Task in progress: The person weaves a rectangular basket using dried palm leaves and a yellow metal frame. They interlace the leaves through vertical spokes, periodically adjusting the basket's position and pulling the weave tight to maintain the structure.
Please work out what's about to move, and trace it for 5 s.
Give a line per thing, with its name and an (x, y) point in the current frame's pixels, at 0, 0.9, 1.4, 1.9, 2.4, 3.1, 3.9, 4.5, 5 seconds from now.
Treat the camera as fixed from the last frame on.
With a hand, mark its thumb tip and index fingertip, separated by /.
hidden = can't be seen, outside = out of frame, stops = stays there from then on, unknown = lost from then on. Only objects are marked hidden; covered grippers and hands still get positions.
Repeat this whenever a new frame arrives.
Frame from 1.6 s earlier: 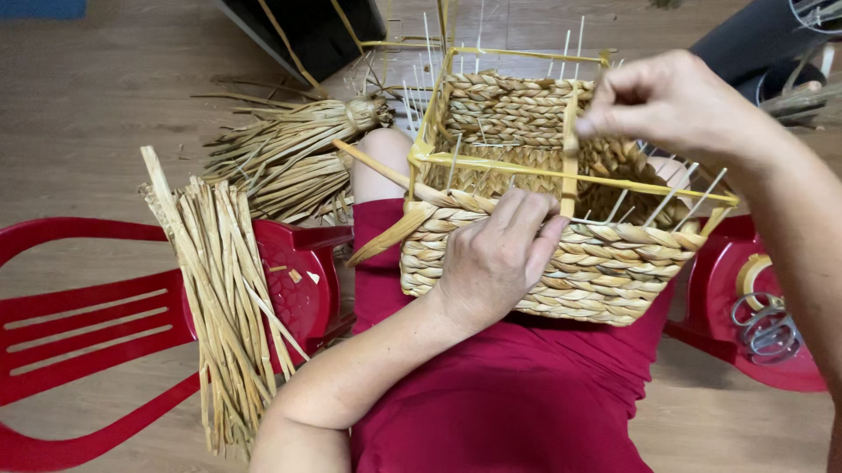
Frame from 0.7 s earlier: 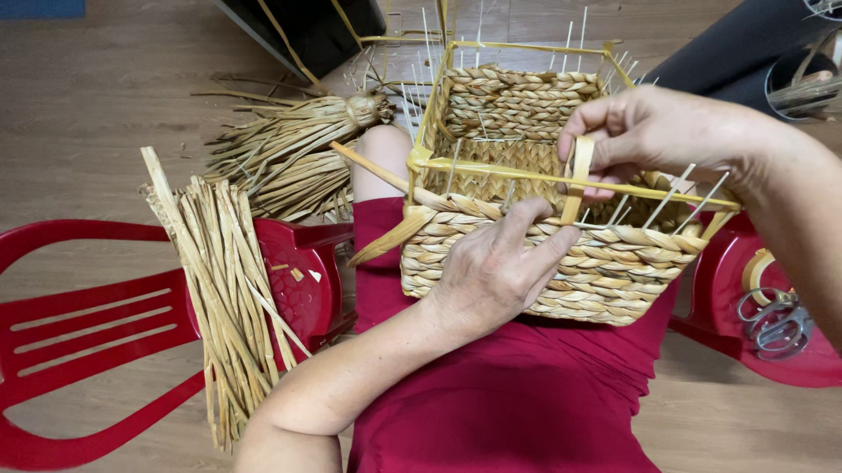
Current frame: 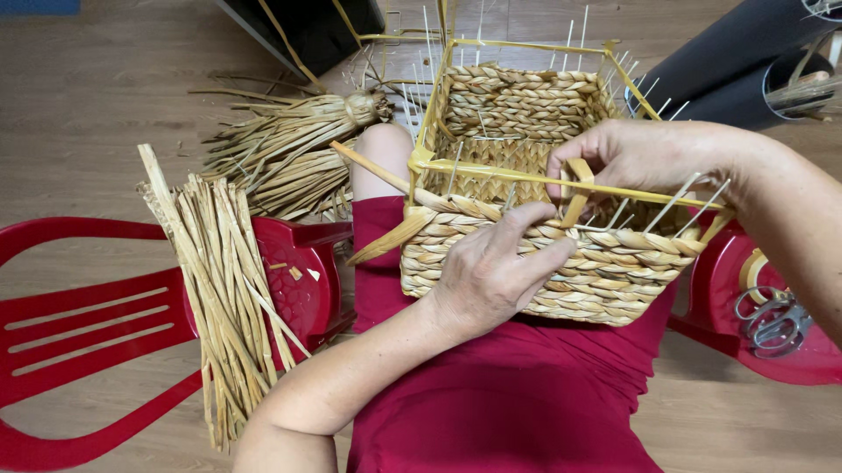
short dried palm leaf strip: (580, 191) (569, 246) (689, 265) (583, 161) (585, 194) (596, 178) (597, 171) (596, 211) (601, 219)
left hand: (557, 258)/(568, 240) (556, 226)/(569, 199) (541, 236)/(576, 213) (547, 240)/(580, 199) (579, 219)/(562, 210) (584, 195)/(565, 225) (591, 230)/(565, 216) (584, 231)/(576, 213) (585, 202)/(566, 225)
right hand: (569, 215)/(556, 209) (575, 260)/(575, 239) (709, 273)/(729, 275) (621, 131)/(610, 115) (591, 185)/(573, 182) (638, 165)/(586, 142) (608, 156)/(594, 159) (600, 209)/(589, 204) (740, 157)/(731, 137)

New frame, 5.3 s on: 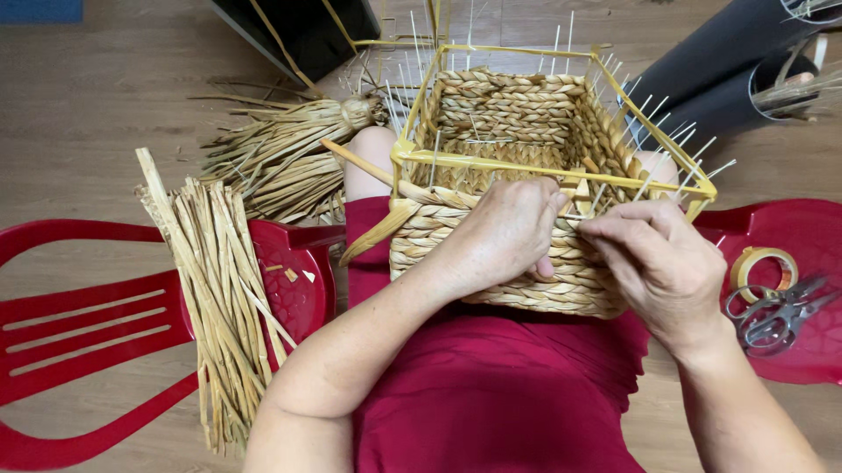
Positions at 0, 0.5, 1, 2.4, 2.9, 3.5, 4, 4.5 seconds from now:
short dried palm leaf strip: (583, 210) (604, 254) (587, 275) (565, 155) (570, 185) (577, 186) (577, 198) (589, 230)
left hand: (567, 196)/(550, 223) (566, 196)/(558, 198) (566, 222)/(575, 216) (572, 215)/(553, 202) (565, 216)/(554, 200) (545, 246)/(579, 222) (545, 247)/(575, 228) (575, 208)/(571, 191)
right hand: (592, 239)/(591, 220) (640, 308)/(640, 302) (612, 355)/(616, 346) (575, 173)/(591, 196) (578, 172)/(560, 157) (582, 166)/(576, 170) (574, 188)/(571, 191) (628, 137)/(610, 128)

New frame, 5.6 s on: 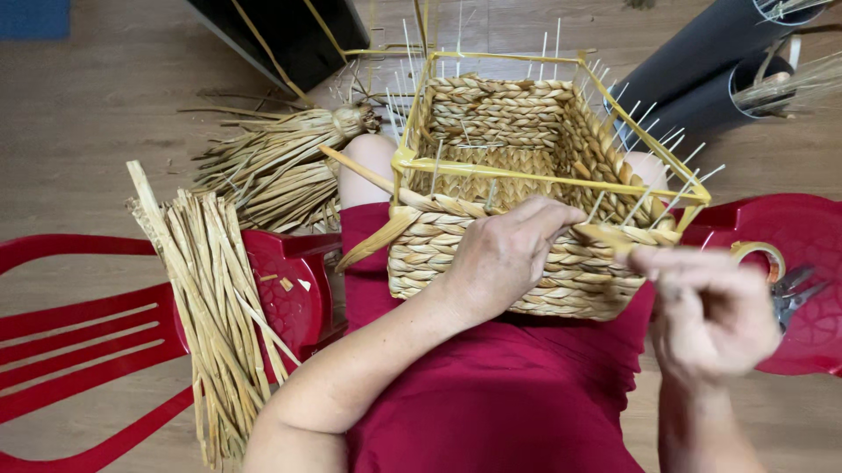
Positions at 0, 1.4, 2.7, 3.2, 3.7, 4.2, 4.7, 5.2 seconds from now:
short dried palm leaf strip: (608, 239) (616, 211) (604, 230) (605, 244) (622, 252) (633, 240) (622, 241) hidden
left hand: (550, 236)/(577, 215) (577, 210)/(597, 208) (541, 219)/(557, 204) (635, 178)/(639, 150) (620, 245)/(646, 212) (622, 238)/(632, 216) (627, 230)/(648, 211) (618, 187)/(637, 209)
right hand: (665, 277)/(666, 271) (631, 225)/(647, 209) (619, 249)/(630, 231) (615, 264)/(627, 252) (636, 263)/(649, 254) (644, 244)/(658, 243) (622, 269)/(625, 241) (615, 277)/(629, 238)

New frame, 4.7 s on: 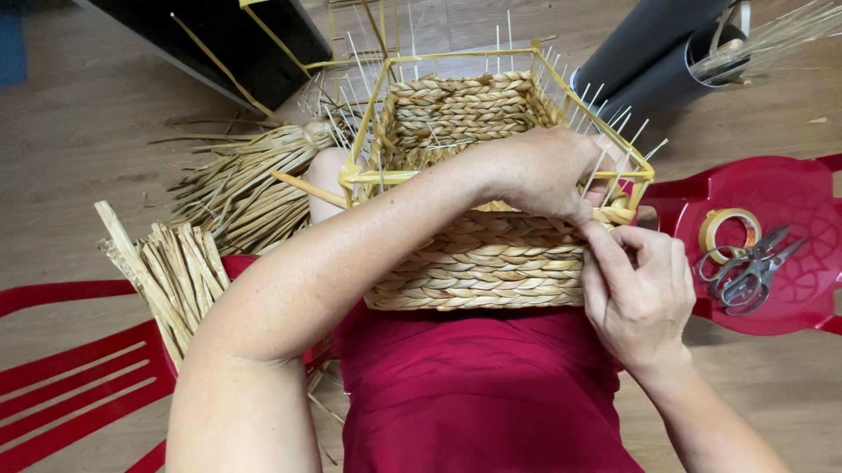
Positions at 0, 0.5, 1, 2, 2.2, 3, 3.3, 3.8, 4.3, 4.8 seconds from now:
woven basket with yellow metal frame: (489, 188) (497, 187) (496, 191) (494, 189) (495, 185) (441, 219) (438, 219) stops
tapered dried palm leaf strip: (349, 255) (349, 255) (349, 255) (349, 255) (349, 255) (349, 255) (349, 255) (297, 272) (282, 263) (358, 279)
left hand: (592, 211)/(611, 190) (576, 170)/(598, 190) (573, 215)/(572, 219) (612, 156)/(598, 173) (598, 33)/(602, 33) (348, 219)/(341, 210) (240, 239)/(229, 229) (336, 265)/(307, 237) (336, 254)/(320, 223) (357, 297)/(357, 267)
right hand: (591, 251)/(589, 223) (587, 259)/(593, 220) (586, 260)/(598, 228) (616, 248)/(648, 215) (630, 240)/(644, 216) (368, 222)/(353, 209) (370, 217)/(359, 204) (376, 216)/(367, 202) (385, 216)/(376, 199) (393, 217)/(389, 199)

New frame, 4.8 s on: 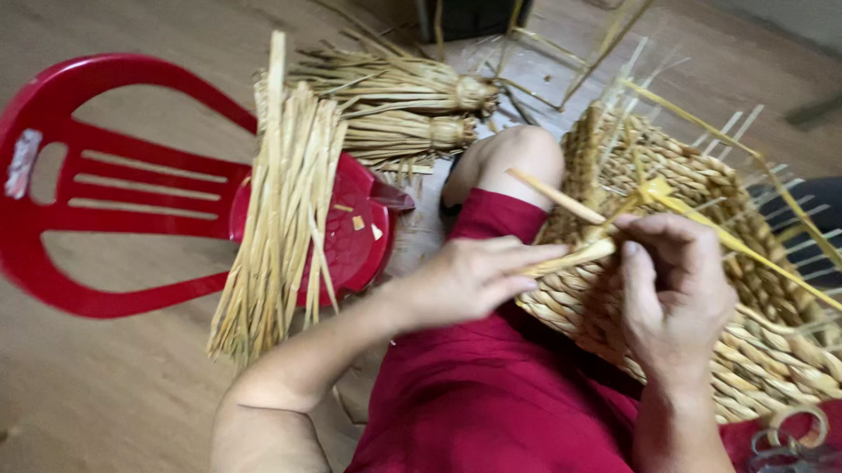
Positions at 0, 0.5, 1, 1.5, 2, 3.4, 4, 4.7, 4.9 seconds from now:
woven basket with yellow metal frame: (684, 269) (658, 264) (697, 268) (697, 268) (707, 265) (704, 268) (788, 299) (703, 195) (635, 198)
long dried palm leaf strip: (270, 145) (264, 153) (456, 196) (469, 207) (463, 199) (445, 167) (704, 216) (811, 343) (718, 333)
tapered dried palm leaf strip: (539, 267) (519, 264) (519, 264) (519, 264) (519, 264) (581, 204) (679, 170) (734, 223) (649, 239)
left hand: (528, 282)/(551, 257) (272, 148)/(255, 144) (402, 199)/(414, 184) (585, 260)/(628, 205) (593, 210)/(612, 190) (595, 217)/(594, 199) (585, 122)/(602, 104) unknown
right hand: (633, 242)/(646, 226) (653, 246)/(664, 231) (655, 286)/(690, 219) (654, 253)/(673, 238) (633, 220)/(655, 212) (634, 235)/(648, 219) (775, 249)/(799, 260) outside (783, 304)/(787, 288)

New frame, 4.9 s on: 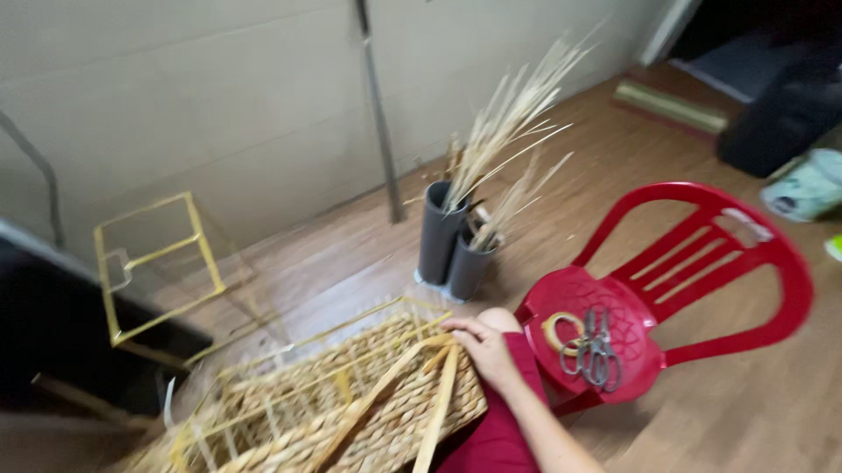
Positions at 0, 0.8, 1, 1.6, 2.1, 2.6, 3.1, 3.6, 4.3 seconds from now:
woven basket with yellow metal frame: (329, 401) (338, 428) (337, 435) (328, 436) (332, 436) (327, 436) (329, 439) (327, 436) (325, 433)
long dried palm leaf strip: (438, 410) outside outside outside outside outside (239, 376) (182, 412) outside
tapered dried palm leaf strip: (375, 394) (356, 421) (368, 399) (348, 382) (357, 435) (403, 390) (339, 405) (396, 382) outside
left hand: (236, 442)/(237, 437) outside/(220, 472) (378, 436)/(383, 421) (439, 365)/(436, 360) (401, 390)/(382, 391) (414, 389)/(407, 375) (420, 384)/(411, 384) (415, 366)/(415, 356) (401, 388)/(391, 394)
right hand: (456, 329)/(446, 322) (435, 357)/(436, 344) (435, 353)/(434, 343) (448, 345)/(443, 337) (436, 354)/(435, 348) (434, 380)/(421, 357) (426, 363)/(423, 353) (436, 355)/(430, 350) (426, 359)/(425, 354)

